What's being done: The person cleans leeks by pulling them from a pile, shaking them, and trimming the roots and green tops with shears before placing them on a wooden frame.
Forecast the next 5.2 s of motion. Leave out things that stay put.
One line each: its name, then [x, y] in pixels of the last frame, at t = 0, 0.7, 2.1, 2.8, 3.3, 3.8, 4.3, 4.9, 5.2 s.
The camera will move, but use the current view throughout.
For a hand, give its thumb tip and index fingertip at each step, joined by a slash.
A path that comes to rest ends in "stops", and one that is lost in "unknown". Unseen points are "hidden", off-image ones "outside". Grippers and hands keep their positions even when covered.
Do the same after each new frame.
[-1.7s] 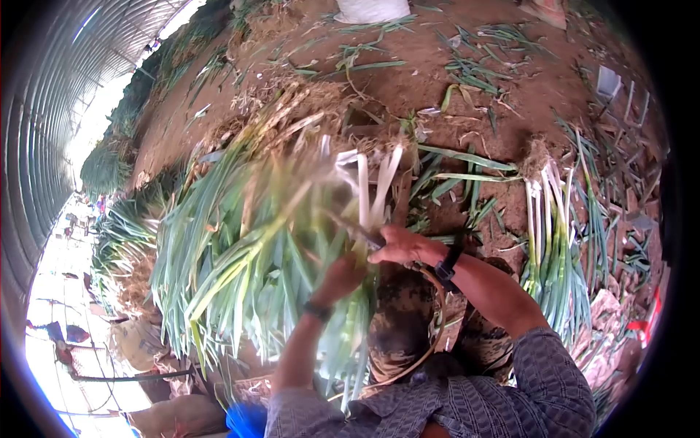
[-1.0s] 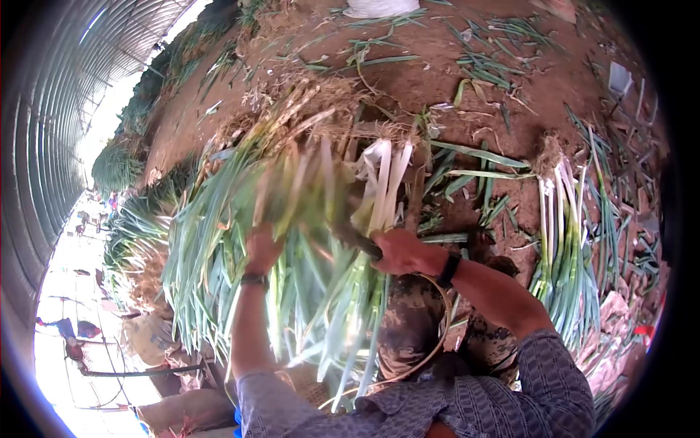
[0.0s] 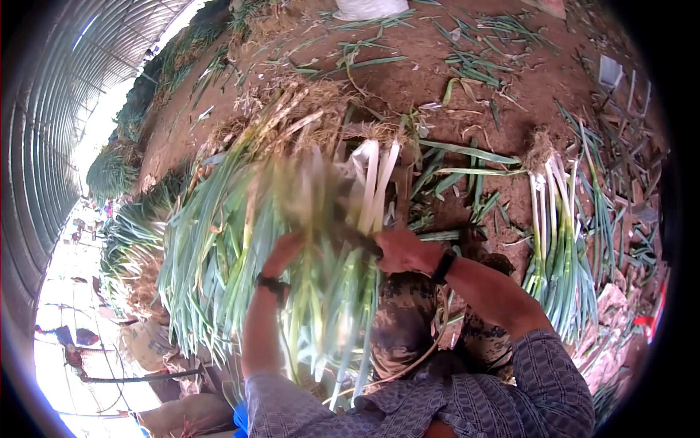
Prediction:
dark hand tool with metal tip: [364, 243] [364, 264] [366, 241] [373, 234] [355, 269] [351, 251] [375, 220] [367, 216] [358, 221]
leek with green leaves: [307, 233] [309, 239] [323, 252] [319, 258] [279, 280] [284, 270] [312, 250] [343, 242] [343, 237]
left hand: [307, 239]/[310, 234] [304, 244]/[306, 239] [328, 258]/[327, 253] [326, 262]/[327, 257] [291, 268]/[304, 269] [298, 265]/[308, 266] [320, 255]/[327, 252] [351, 243]/[347, 241] [281, 207]/[270, 192]
right hand: [379, 265]/[382, 250] [387, 276]/[390, 263] [389, 257]/[393, 250] [388, 257]/[398, 248] [377, 289]/[379, 267] [367, 271]/[371, 254] [386, 248]/[396, 233] [377, 247]/[386, 233] [374, 248]/[377, 234]

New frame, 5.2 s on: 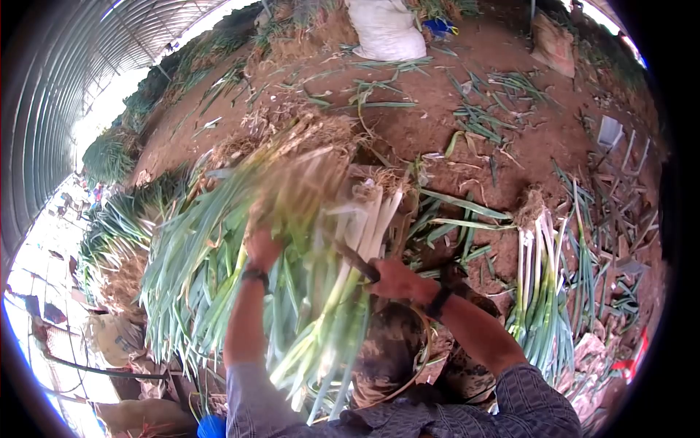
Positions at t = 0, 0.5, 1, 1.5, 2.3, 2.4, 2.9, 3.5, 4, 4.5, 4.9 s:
dark hand tool with metal tip: [358, 261] [356, 273] [351, 276] [355, 269] [357, 269] [360, 262] [357, 261] [359, 264] [358, 268] [358, 266] [367, 248]
leek with green leaves: [273, 228] [301, 240] [303, 268] [298, 256] [315, 285] [317, 284] [314, 290] [314, 293] [311, 293] [300, 297] [297, 291]
left hand: [282, 234]/[273, 218] [304, 249]/[288, 239] [314, 287]/[298, 281] [305, 255]/[296, 249] [321, 293]/[314, 292] [321, 292]/[312, 292] [319, 298]/[307, 294] [313, 300]/[307, 298] [310, 299]/[309, 300] [294, 297]/[304, 300] [298, 290]/[303, 290]

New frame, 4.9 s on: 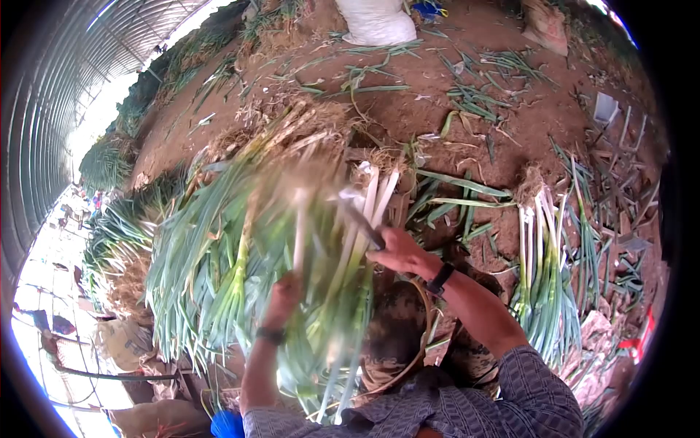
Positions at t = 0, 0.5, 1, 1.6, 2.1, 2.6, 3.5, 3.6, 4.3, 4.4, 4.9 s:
dark hand tool with metal tip: [366, 229] [363, 238] [369, 223] [358, 255] [360, 249] [358, 264] [356, 255] [355, 263] [354, 255] [356, 253] [346, 287]
leek with green leaves: [297, 274] [343, 266] [343, 266] [343, 266] hidden hidden hidden hidden hidden hidden hidden
leek with green leaves: hidden hidden [291, 205] [299, 238] [303, 256] [299, 269] [300, 278] [300, 286] [300, 280] [301, 285] [276, 285]
left hand: [300, 275]/[305, 276] [303, 255]/[301, 244] [305, 228]/[288, 210] [300, 244]/[292, 244] [307, 272]/[293, 272] [300, 277]/[296, 283] [305, 304]/[292, 302] [307, 311]/[296, 308] [307, 287]/[298, 290] [307, 294]/[297, 297] [280, 288]/[285, 287]
right hand: [371, 258]/[378, 247] [372, 263]/[378, 253] [370, 250]/[376, 242] [371, 273]/[377, 260] [372, 273]/[380, 260] [376, 295]/[380, 281] [375, 278]/[378, 265] [375, 281]/[378, 269] [375, 274]/[377, 264] [375, 275]/[378, 265] [370, 302]/[371, 287]

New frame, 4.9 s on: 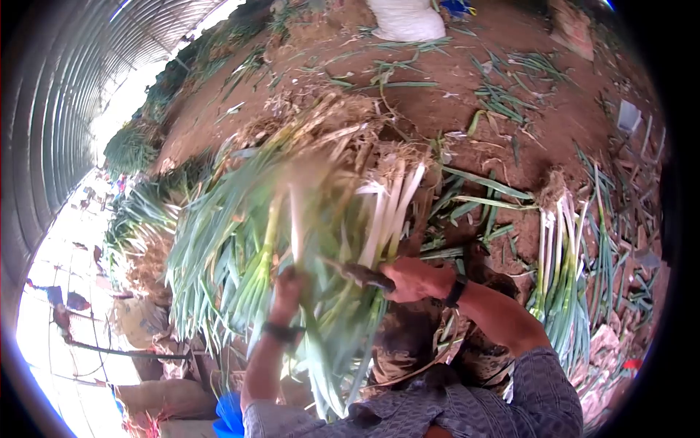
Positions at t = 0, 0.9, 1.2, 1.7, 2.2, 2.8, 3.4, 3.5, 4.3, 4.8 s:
dark hand tool with metal tip: [366, 275] [372, 265] [376, 250] [374, 252] [389, 237] [412, 213] [401, 241] [386, 248] [390, 249] [396, 247]
leek with green leaves: [299, 268] [309, 253] [320, 251] [313, 246] [338, 253] [370, 255] hidden hidden hidden hidden
left hand: [302, 272]/[307, 272] [311, 257]/[306, 253] [321, 253]/[318, 252] [297, 236]/[315, 258] [338, 258]/[345, 263] [333, 229]/[328, 217] [328, 223]/[325, 222] [328, 231]/[325, 232] [347, 196]/[348, 193] [342, 201]/[345, 192]
right hand: [389, 290]/[390, 277] [388, 288]/[393, 270] [390, 276]/[395, 260] [388, 276]/[394, 260] [391, 262]/[399, 251] [408, 239]/[417, 238] [409, 264]/[415, 256] [402, 271]/[406, 264] [405, 270]/[406, 261] [412, 257]/[396, 227]

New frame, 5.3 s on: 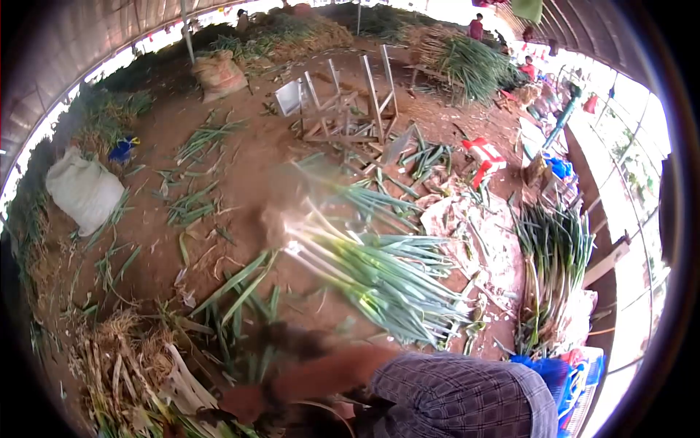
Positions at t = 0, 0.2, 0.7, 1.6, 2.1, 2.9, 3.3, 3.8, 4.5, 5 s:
dark hand tool with metal tip: [214, 415] [204, 412] [194, 391] [204, 421] [193, 415] [194, 418] [184, 413] [185, 407] [206, 411] [215, 424]
leek with green leaves: hidden [123, 408] [103, 390] [141, 424] [150, 427] outside outside outside outside outside
left hand: [174, 408]/[169, 398] [175, 399]/[169, 388] [107, 406]/[106, 399] [144, 427]/[142, 418] [151, 432]/[157, 428] outside outside outside outside outside
right hand: [238, 418]/[231, 411] [233, 419]/[235, 413] [219, 408]/[213, 402] [226, 425]/[219, 416] [213, 420]/[208, 410] [214, 423]/[207, 413] [203, 421]/[197, 410] [208, 420]/[199, 406] [230, 418]/[225, 408] [236, 432]/[235, 417]

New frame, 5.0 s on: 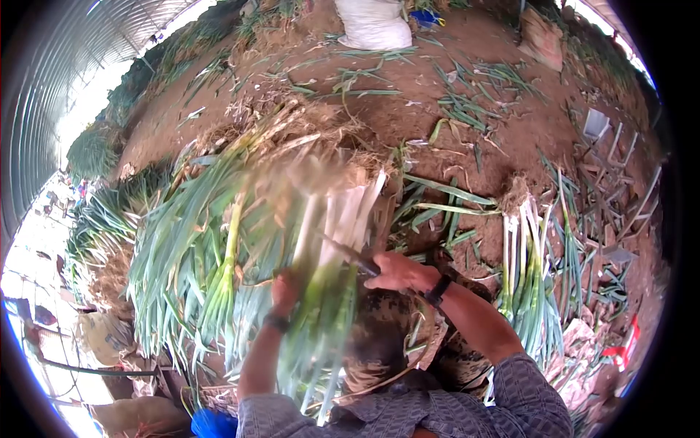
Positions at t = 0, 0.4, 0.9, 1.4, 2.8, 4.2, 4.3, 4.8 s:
dark hand tool with metal tip: [360, 261] [365, 254] [400, 241] [385, 251] [373, 298] [467, 436] [473, 436] [511, 420]
bunch of peeled leeks: [339, 247] [339, 247] [348, 245] [344, 244] [336, 307] [424, 258] [506, 243] [591, 179]
leek with green leaves: [297, 268] [308, 252] hidden hidden hidden hidden hidden hidden
left hand: [299, 270]/[292, 272] [329, 264]/[302, 247] [354, 256]/[331, 236] [341, 246]/[333, 240] [347, 321]/[350, 292] [457, 248]/[383, 207] [575, 229]/[523, 145] [610, 142]/[598, 132]
right hand: [368, 285]/[381, 274] [374, 278]/[381, 266] [391, 262]/[399, 266] [381, 277]/[390, 277] [360, 318]/[366, 297] outside/[484, 437] outside outside/[517, 423]

